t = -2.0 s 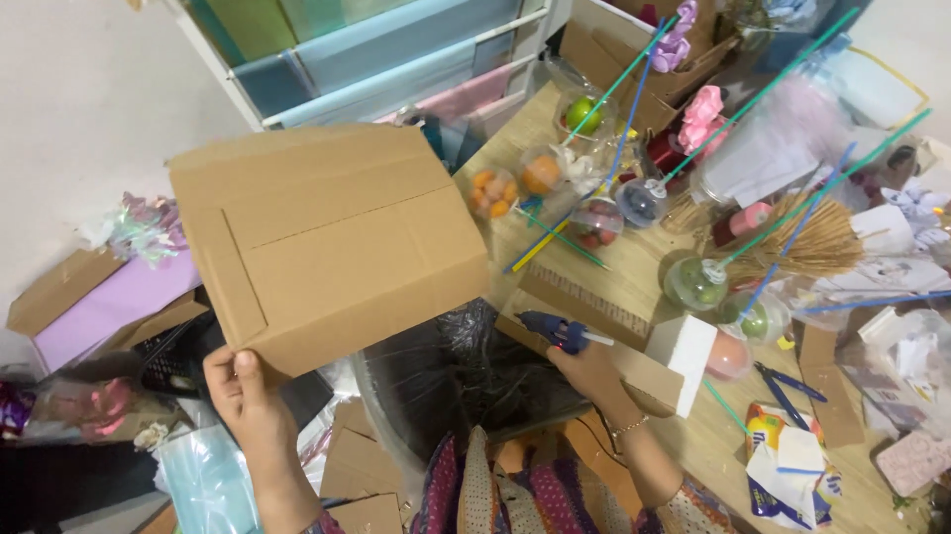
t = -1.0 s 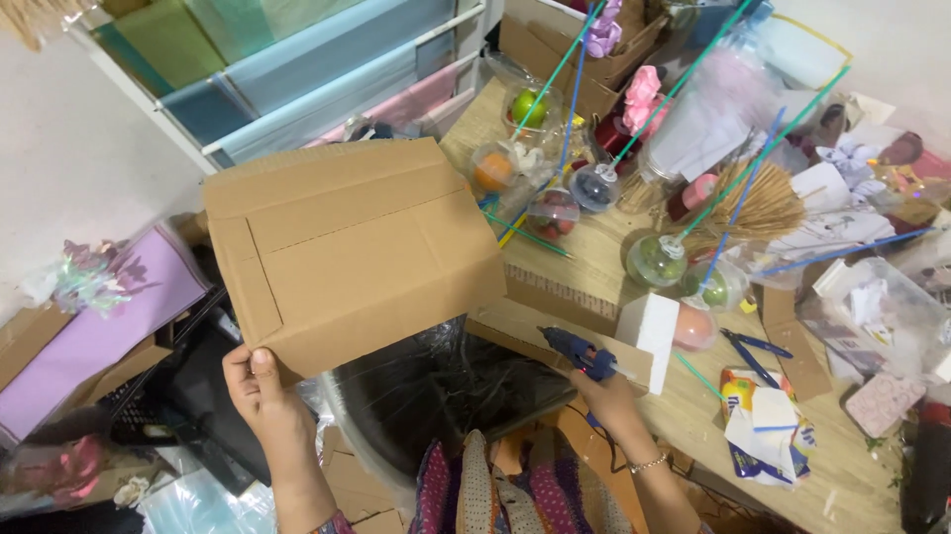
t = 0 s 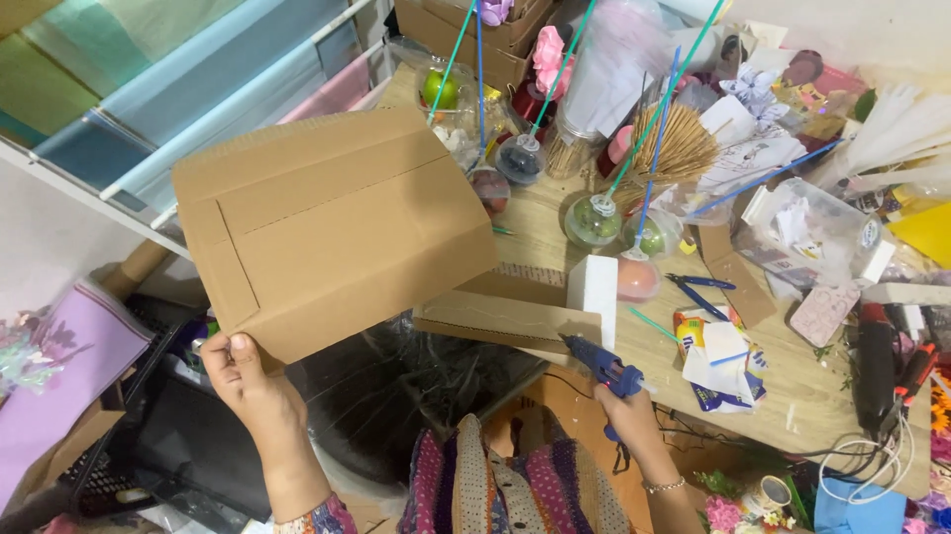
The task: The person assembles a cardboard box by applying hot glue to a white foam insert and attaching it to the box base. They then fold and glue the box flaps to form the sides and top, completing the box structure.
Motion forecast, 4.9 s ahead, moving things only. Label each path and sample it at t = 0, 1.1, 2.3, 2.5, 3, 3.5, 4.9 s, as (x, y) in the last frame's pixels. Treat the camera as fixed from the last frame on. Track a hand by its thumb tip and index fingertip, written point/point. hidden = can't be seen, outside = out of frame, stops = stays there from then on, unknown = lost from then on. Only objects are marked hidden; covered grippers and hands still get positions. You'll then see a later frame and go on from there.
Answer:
large brown cardboard panel: (333, 230) (375, 215) (378, 198) (378, 194) (386, 180) (392, 173) (411, 183)
blue hot glue gun: (605, 366) (651, 358) (652, 317) (651, 307) (650, 293) (647, 282) (675, 323)
left hand: (235, 341)/(235, 338) (282, 317)/(277, 317) (292, 301)/(288, 304) (298, 297)/(293, 301) (311, 281)/(305, 288) (319, 269)/(313, 277) (326, 285)/(316, 286)
right hand: (597, 390)/(610, 399) (639, 384)/(659, 392) (640, 345)/(654, 349) (641, 336)/(655, 341) (641, 325)/(657, 327) (642, 314)/(653, 318) (665, 346)/(666, 333)

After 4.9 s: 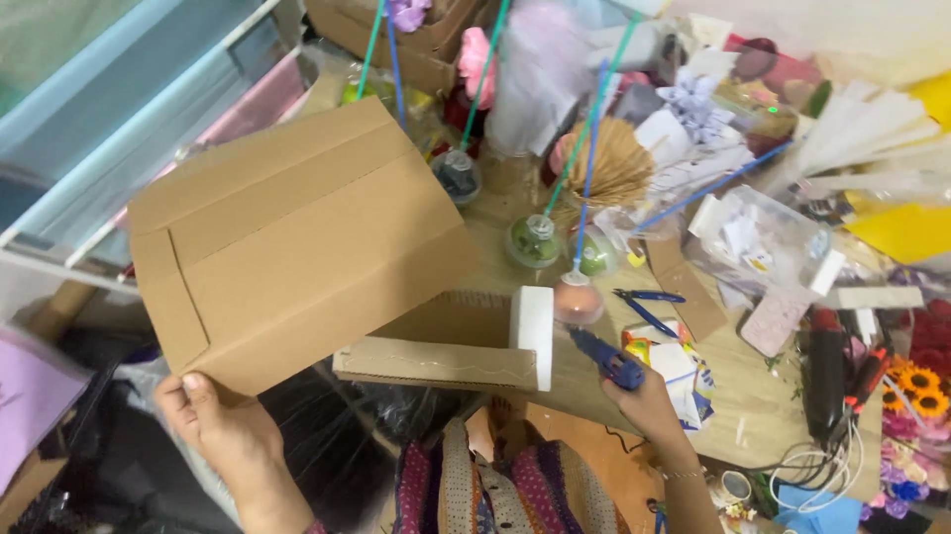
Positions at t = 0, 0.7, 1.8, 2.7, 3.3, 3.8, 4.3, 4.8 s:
large brown cardboard panel: (300, 242) (394, 251) (424, 293) (442, 282) (440, 284) (437, 293) (436, 305) (435, 307)
blue hot glue gun: (609, 360) (739, 345) (726, 348) stops
left hand: (193, 382)/(189, 377) (295, 405)/(282, 395) (304, 328)/(312, 332) (345, 327)/(347, 325) (342, 329)/(340, 323) (350, 346)/(352, 347) (352, 355)/(347, 363) (351, 356)/(348, 360)
right hand: (603, 380)/(606, 364) (737, 352)/(734, 353) (520, 348)/(543, 318) (523, 356)/(545, 326) (537, 357)/(556, 338) (524, 379)/(545, 350) (520, 394)/(543, 362) (517, 399)/(541, 364)

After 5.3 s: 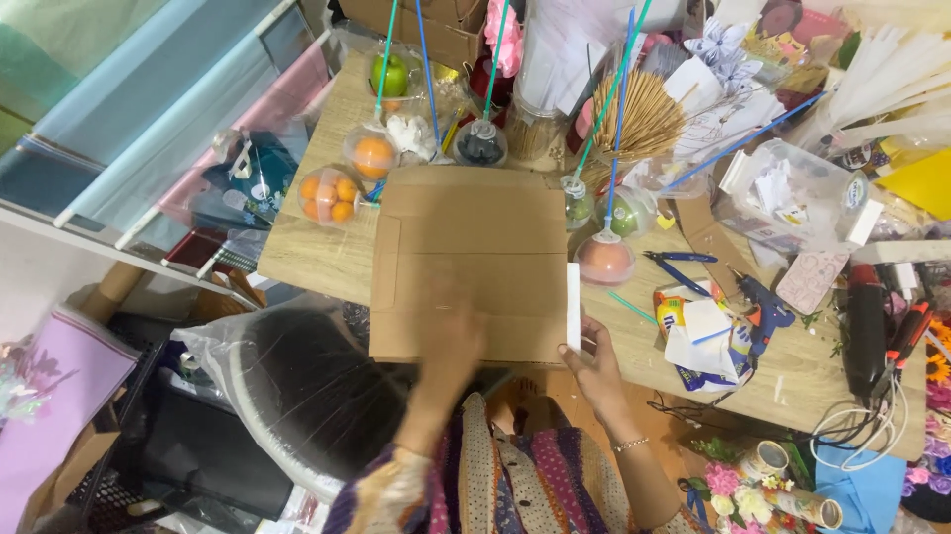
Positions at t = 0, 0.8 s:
left hand: (483, 310)/(470, 277) (553, 312)/(542, 274)

